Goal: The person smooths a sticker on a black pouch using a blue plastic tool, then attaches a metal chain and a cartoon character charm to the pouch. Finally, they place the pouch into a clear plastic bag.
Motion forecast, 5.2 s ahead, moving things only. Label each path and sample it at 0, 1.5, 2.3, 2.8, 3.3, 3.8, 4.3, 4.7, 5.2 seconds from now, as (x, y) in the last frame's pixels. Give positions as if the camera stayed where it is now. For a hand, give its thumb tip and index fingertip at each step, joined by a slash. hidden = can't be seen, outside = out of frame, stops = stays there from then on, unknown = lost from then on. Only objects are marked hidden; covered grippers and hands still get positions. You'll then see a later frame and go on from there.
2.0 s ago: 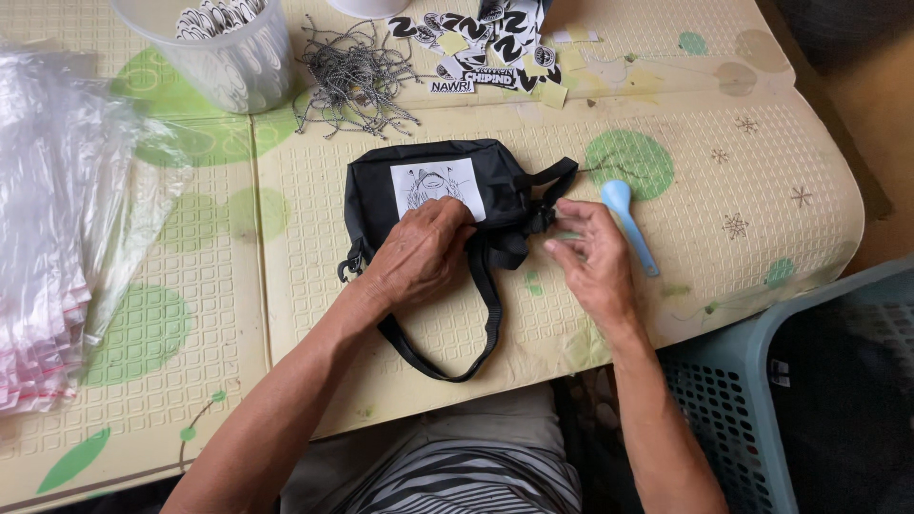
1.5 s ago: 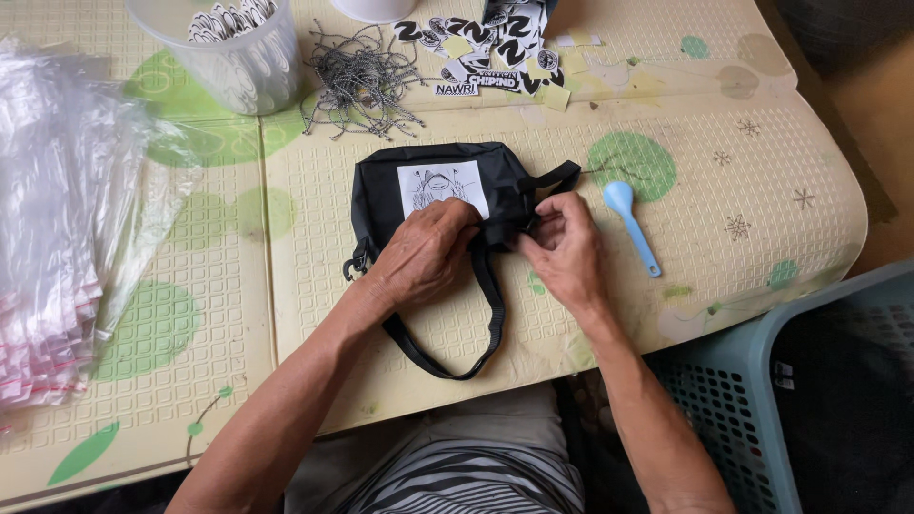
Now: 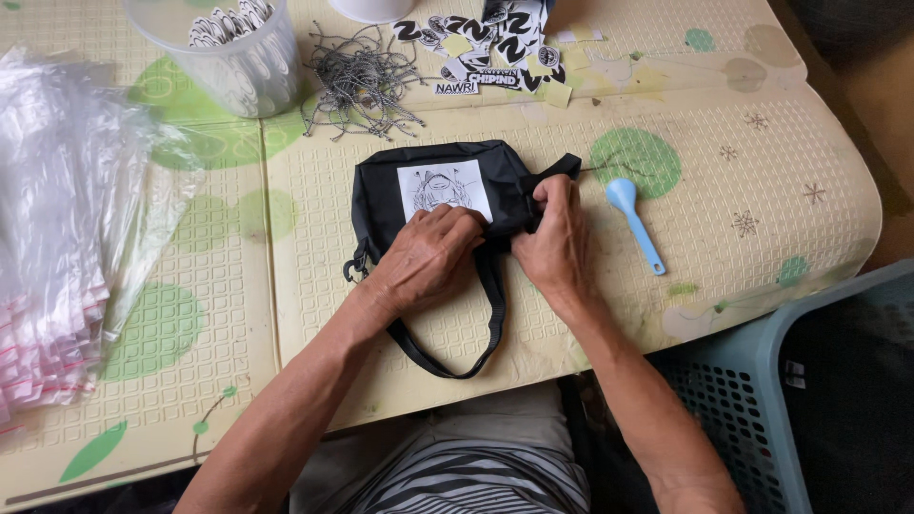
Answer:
left hand: (478, 238)/(472, 240) (473, 222)/(466, 223) (475, 229)/(466, 233) (469, 227)/(462, 226) (495, 239)/(479, 243) (481, 154)/(478, 155) (491, 131)/(472, 153) (503, 135)/(472, 161) (500, 232)/(472, 186)
right hand: (517, 215)/(540, 195) (488, 273)/(526, 270) (511, 210)/(531, 187) (518, 199)/(511, 183) (509, 181)/(522, 184) (509, 182)/(514, 200) (513, 169)/(512, 190) (499, 178)/(502, 200) (478, 199)/(512, 189)

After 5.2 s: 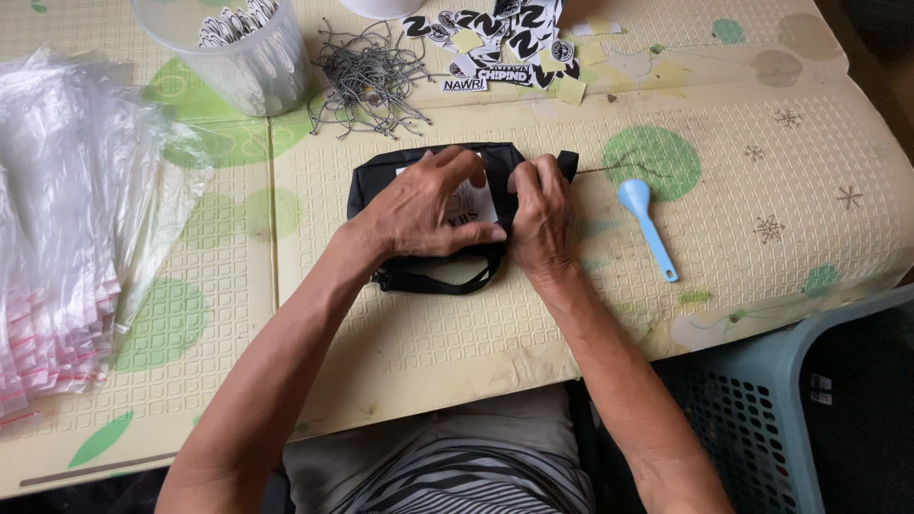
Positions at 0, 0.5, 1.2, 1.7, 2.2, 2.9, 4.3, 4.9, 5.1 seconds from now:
left hand: (502, 237)/(477, 188) (503, 249)/(471, 220) (485, 232)/(475, 226) (481, 239)/(477, 227) (488, 250)/(475, 228) (487, 226)/(497, 209) (457, 231)/(488, 210) (458, 235)/(465, 227) (452, 268)/(452, 248)
right hand: (484, 201)/(520, 191) (511, 232)/(507, 199) (500, 233)/(516, 240) (506, 215)/(529, 185) (488, 210)/(519, 192) (528, 236)/(512, 193) (444, 271)/(465, 268) (464, 270)/(465, 270) (464, 268)/(470, 278)

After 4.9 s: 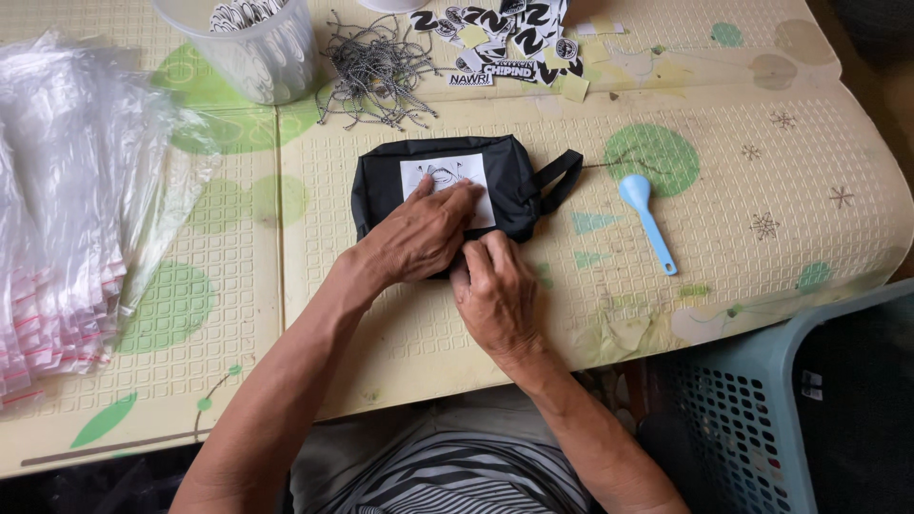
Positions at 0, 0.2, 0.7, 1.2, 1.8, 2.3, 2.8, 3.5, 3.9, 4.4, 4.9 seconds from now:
left hand: (462, 225)/(469, 218) (456, 258)/(456, 238) (453, 261)/(458, 242) (471, 249)/(470, 233) (467, 245)/(465, 237) (458, 252)/(463, 242) (453, 255)/(436, 230) (442, 244)/(419, 188) (438, 249)/(412, 186) (420, 226)/(389, 176) (409, 232)/(381, 183)
right hand: (468, 260)/(469, 259) (468, 257)/(474, 267) (494, 251)/(504, 257) (498, 248)/(506, 257) (523, 246)/(536, 255) (529, 242)/(544, 253) (515, 233)/(545, 216) (467, 218)/(471, 185) (467, 217)/(470, 181) (478, 205)/(476, 181) (469, 206)/(464, 178)

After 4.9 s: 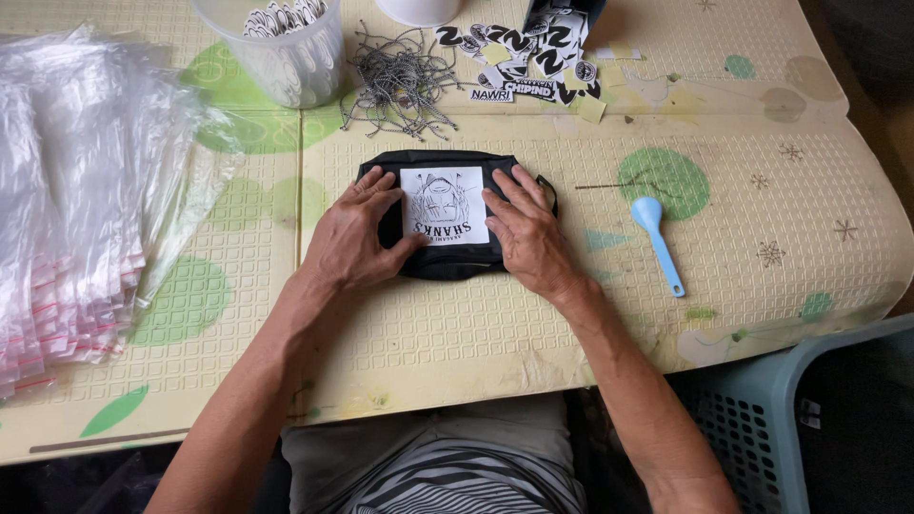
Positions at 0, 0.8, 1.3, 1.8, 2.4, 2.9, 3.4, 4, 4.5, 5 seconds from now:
short metal ball chain: hidden hidden hidden hidden (397, 123) (397, 123) (397, 123) (409, 124) (419, 125) (463, 124)
tangled pile of metal chains: (400, 80) (400, 80) (400, 80) (383, 72) (405, 69) stops
left hand: (425, 241)/(401, 191) (487, 217)/(484, 176) (490, 217)/(477, 176) (485, 217)/(472, 179) (482, 216)/(475, 172) (484, 219)/(473, 176) (485, 218)/(474, 177) (484, 220)/(471, 177) (484, 208)/(476, 176) (457, 151)/(438, 139)
right hand: (485, 219)/(482, 192) (507, 173)/(499, 162) (431, 88)/(428, 86) (376, 95)/(386, 81) (419, 56)/(414, 35) (377, 115)/(381, 114) (387, 86)/(386, 89) (381, 108)/(387, 106) (401, 107)/(403, 110) (457, 122)/(458, 123)

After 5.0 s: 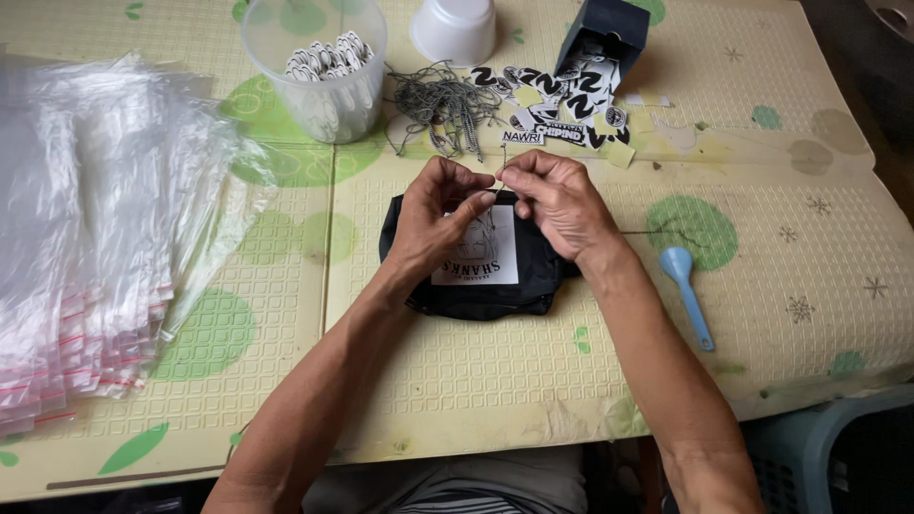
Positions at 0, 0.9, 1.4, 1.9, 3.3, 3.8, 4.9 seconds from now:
short metal ball chain: (501, 171) (498, 191) (492, 206) (493, 206) (496, 210) (524, 228) (556, 309)
left hand: (494, 198)/(475, 184) (485, 198)/(460, 179) (490, 200)/(466, 183) (491, 202)/(468, 184) (500, 206)/(475, 188) (521, 222)/(506, 213) (543, 318)/(536, 294)
right hand: (497, 170)/(498, 170) (554, 168)/(535, 174) (493, 214)/(498, 207) (493, 211)/(497, 207) (493, 219)/(497, 211) (528, 231)/(525, 235) (568, 312)/(569, 316)

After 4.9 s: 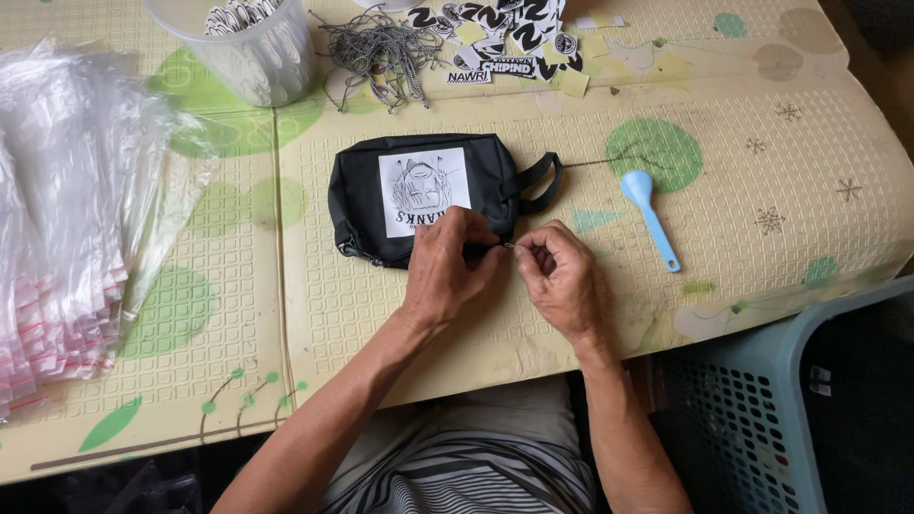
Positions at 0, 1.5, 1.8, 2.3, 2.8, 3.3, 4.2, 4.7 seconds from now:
short metal ball chain: (508, 246) (507, 246) (503, 246) (513, 250) (505, 243) (501, 238) (493, 236) (510, 248)
left hand: (497, 256)/(484, 231) (494, 242)/(486, 227) (493, 238)/(483, 223) (490, 235)/(480, 219) (485, 229)/(474, 212) (490, 234)/(476, 218) (486, 234)/(474, 219) (443, 179)/(426, 169)
right hand: (519, 246)/(520, 249) (508, 249)/(512, 240) (512, 243)/(505, 244) (495, 245)/(501, 239) (495, 235)/(496, 236) (503, 242)/(498, 242) (495, 240)/(492, 237) (492, 241)/(491, 244)

